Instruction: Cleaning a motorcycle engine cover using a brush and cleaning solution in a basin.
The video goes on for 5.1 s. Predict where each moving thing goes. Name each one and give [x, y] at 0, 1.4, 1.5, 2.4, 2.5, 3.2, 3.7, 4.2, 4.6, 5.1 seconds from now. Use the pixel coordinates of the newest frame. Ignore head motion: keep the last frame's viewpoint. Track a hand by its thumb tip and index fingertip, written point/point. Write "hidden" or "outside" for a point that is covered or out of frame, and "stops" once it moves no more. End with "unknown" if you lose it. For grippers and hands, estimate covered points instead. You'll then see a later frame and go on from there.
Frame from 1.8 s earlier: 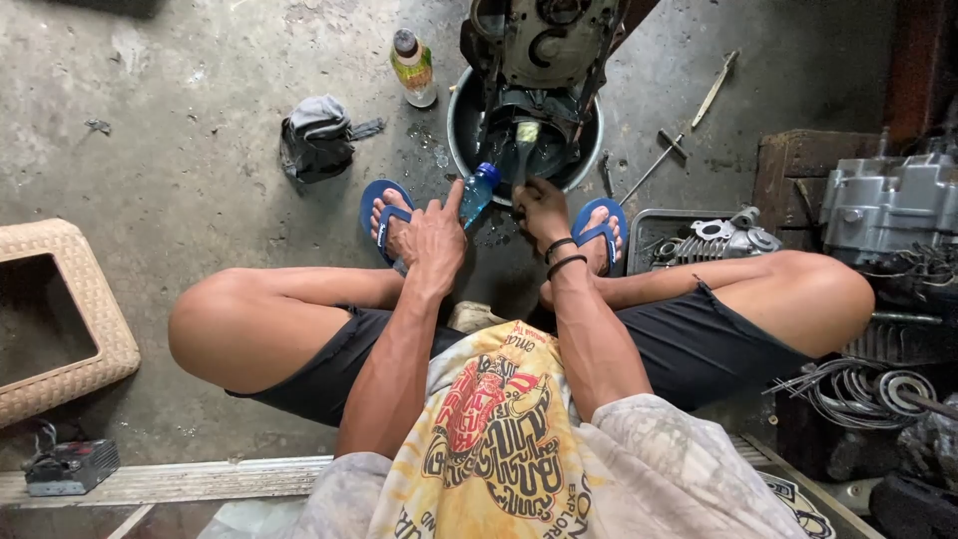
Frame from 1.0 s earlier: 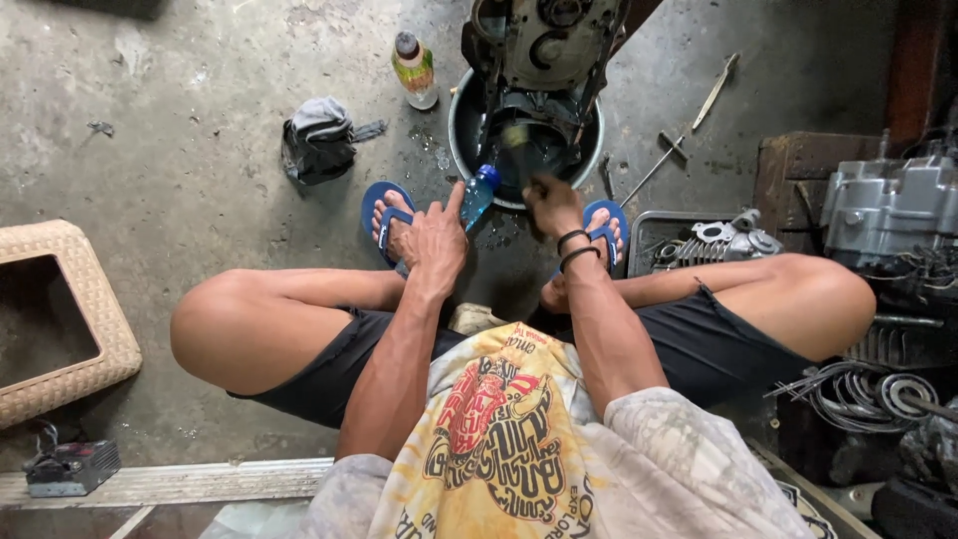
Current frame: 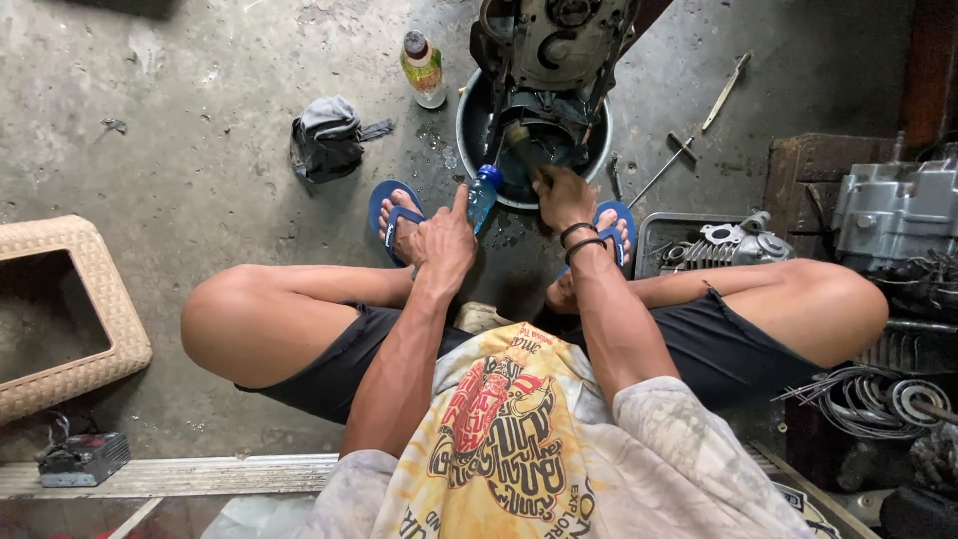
blue plastic bottle: [481, 198] [483, 194] [482, 193] [486, 194] [487, 195] [505, 207] [503, 208] [497, 210] [497, 210] [490, 214]
wooden-handled paintbrush: [528, 156] [516, 174] [517, 166] [526, 168] [528, 168] [542, 192] [542, 187] [548, 167] [544, 164] [524, 158]
left hand: [471, 222]/[465, 188] [471, 219]/[464, 185] [472, 219]/[464, 184] [475, 216]/[470, 185] [475, 216]/[470, 187] [482, 224]/[490, 197] [479, 225]/[489, 198] [474, 230]/[484, 201] [475, 230]/[483, 199] [472, 232]/[476, 202]
right hand: [535, 184]/[541, 170] [517, 176]/[521, 179] [519, 169]/[524, 173] [536, 173]/[536, 183] [538, 171]/[537, 180] [548, 210]/[551, 210] [551, 205]/[552, 201] [543, 177]/[545, 182] [555, 173]/[555, 173] [536, 172]/[536, 164]

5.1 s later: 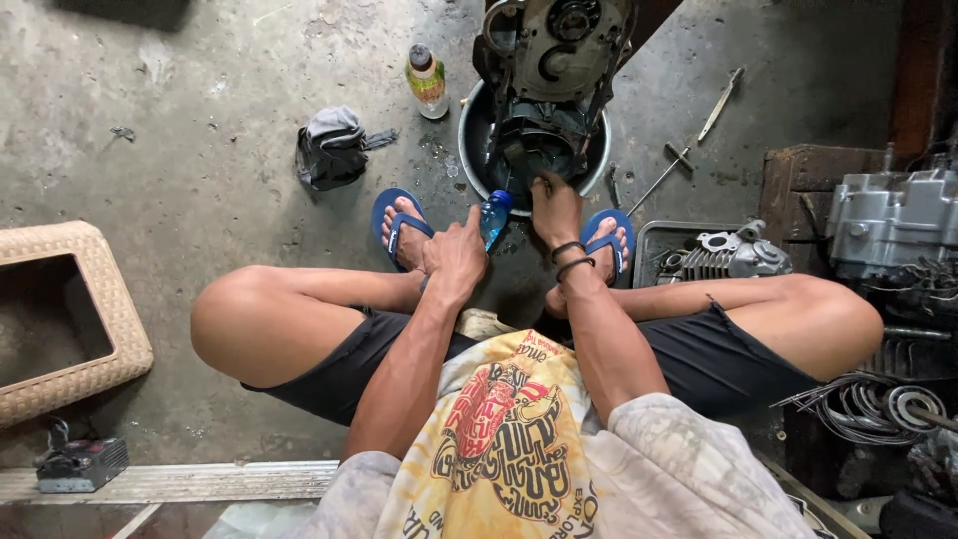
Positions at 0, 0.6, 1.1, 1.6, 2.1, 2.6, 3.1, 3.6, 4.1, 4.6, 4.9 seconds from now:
blue plastic bottle: [493, 220] [493, 220] [494, 218] [496, 246] [497, 245] [498, 244] [501, 244] [500, 247] [501, 248] [497, 218] [444, 188]
wooden-handled paintbrush: [525, 166] [526, 164] [525, 168] [536, 151] [534, 153] [539, 146] [540, 149] [535, 163] [580, 186] [586, 185] [573, 186]
left hand: [474, 238]/[478, 208] [471, 239]/[479, 208] [488, 235]/[476, 207] [501, 228]/[482, 214] [502, 226]/[481, 213] [505, 226]/[484, 212] [506, 226]/[486, 212] [506, 226]/[484, 214] [517, 235]/[488, 215] [496, 245]/[484, 204] [458, 198]/[423, 175]
right hand: [537, 180]/[536, 172] [544, 172]/[537, 167] [544, 186]/[543, 178] [521, 145]/[526, 135] [520, 144]/[519, 138] [529, 135]/[527, 128] [527, 140]/[525, 133] [520, 154]/[518, 147] [566, 178]/[568, 173] [608, 170]/[588, 188] [583, 176]/[583, 177]

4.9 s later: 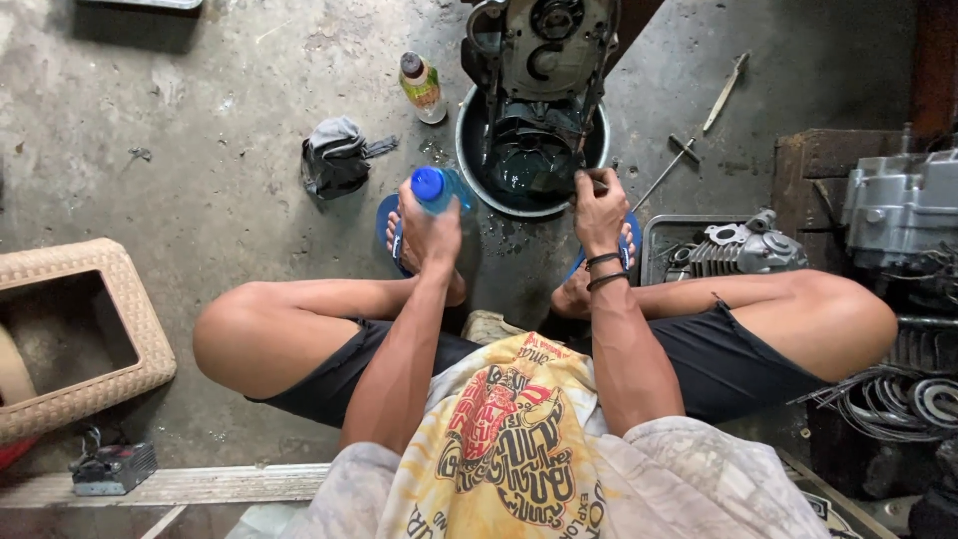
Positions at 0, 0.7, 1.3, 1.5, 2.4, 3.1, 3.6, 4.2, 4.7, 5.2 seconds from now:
blue plastic bottle: [442, 192] [402, 171] [408, 164] stops
wooden-handled paintbrush: [570, 184] [574, 178] outside outside outside outside outside stops
motorcycle engine cover: [540, 75] [540, 75] [540, 75] [540, 75] [540, 75] [557, 54] [551, 87] [545, 91] [544, 88] [528, 108]
left hand: [456, 201]/[421, 180] [418, 172]/[378, 166] [399, 22]/outside outside outside outside outside [523, 76]/[503, 23] [522, 93]/[508, 66] [529, 116]/[508, 87]
right hand: [580, 173]/[582, 174] [591, 173]/[590, 180] [763, 11]/outside outside outside outside [561, 14]/outside [553, 39]/[600, 22] [562, 44]/[602, 33] [519, 103]/[572, 87]

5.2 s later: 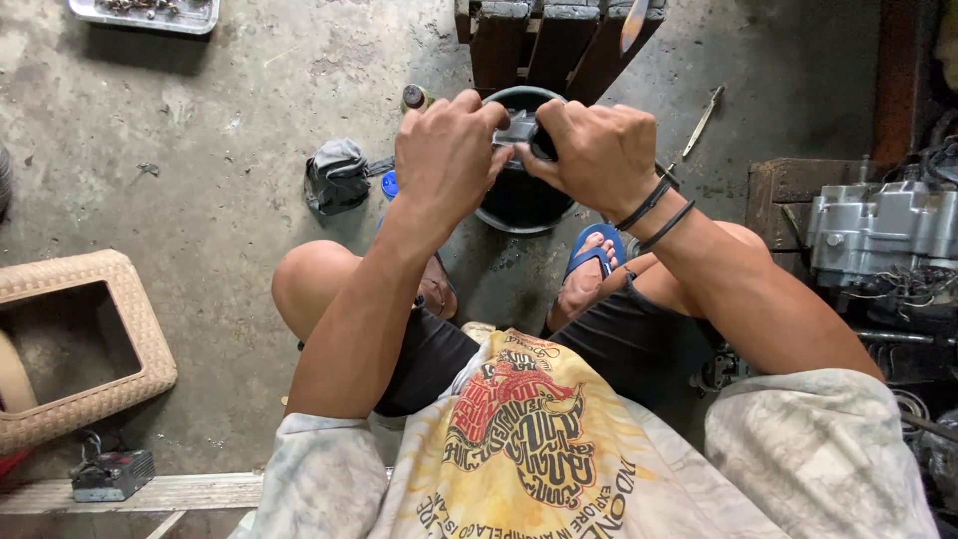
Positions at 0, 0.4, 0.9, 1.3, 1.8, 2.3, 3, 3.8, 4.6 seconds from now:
motorcycle engine cover: [518, 138] [518, 141] [519, 150] [520, 162] [520, 177] [521, 191] [495, 163] [511, 137] [520, 153]
left hand: [518, 151]/[499, 125] [546, 184]/[516, 119] [538, 185]/[502, 130] [527, 198]/[503, 137] [501, 214]/[489, 170] [514, 233]/[505, 193] [448, 196]/[451, 141] [452, 144]/[435, 103] [471, 164]/[466, 120]
right hand: [508, 141]/[556, 128] [507, 129]/[552, 105] [542, 151]/[513, 136] [549, 178]/[519, 154] [685, 87]/[680, 68] [680, 118]/[678, 92] [652, 126]/[648, 102] stops

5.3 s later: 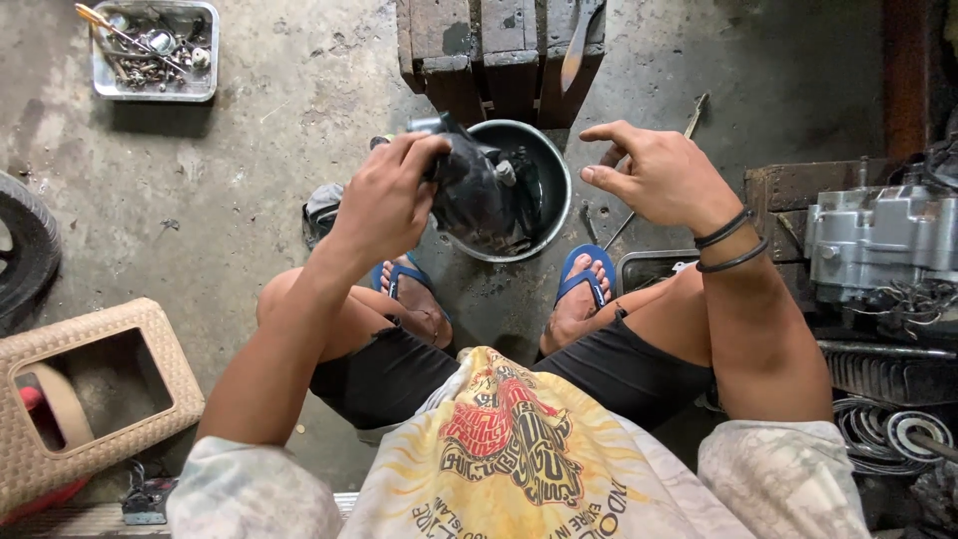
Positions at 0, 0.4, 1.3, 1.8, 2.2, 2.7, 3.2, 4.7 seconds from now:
motorcycle engine cover: [476, 189] [473, 178] [467, 185] [466, 182] [471, 173] [495, 170] [491, 176] [509, 177]
left hand: [429, 188]/[449, 144] [426, 143]/[459, 113] [463, 138]/[470, 112] [462, 131]/[480, 108] [478, 126]/[503, 90] [510, 117]/[514, 75] [496, 117]/[503, 86] [532, 111]/[525, 74]
right hand: [591, 172]/[585, 139] [586, 169]/[586, 139] [578, 164]/[579, 134] [575, 162]/[579, 133] [551, 155]/[556, 127] [551, 155]/[556, 126] [552, 158]/[558, 126] [555, 168]/[566, 142]

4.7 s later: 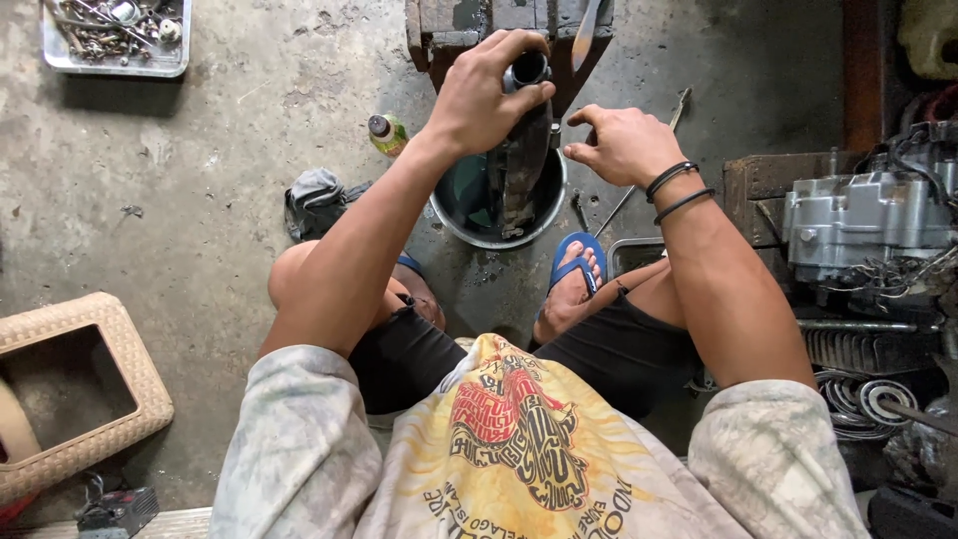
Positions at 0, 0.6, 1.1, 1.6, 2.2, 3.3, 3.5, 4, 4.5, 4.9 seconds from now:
motorcycle engine cover: [525, 153] [485, 147] [477, 146] [473, 145] stops
left hand: [553, 85]/[546, 47] [488, 93]/[474, 61] [474, 94]/[467, 65] [476, 89]/[456, 58] [475, 81]/[448, 46] [453, 107]/[438, 59] [464, 101]/[441, 53] [484, 103]/[451, 54] stops
right hand: [564, 148]/[572, 124] [568, 146]/[577, 120] [569, 145]/[576, 120] [564, 149]/[571, 124] [568, 147]/[574, 122] [567, 157]/[576, 128] [564, 161]/[576, 137] [535, 221]/[560, 212] [529, 227]/[542, 224] [526, 237]/[543, 236]

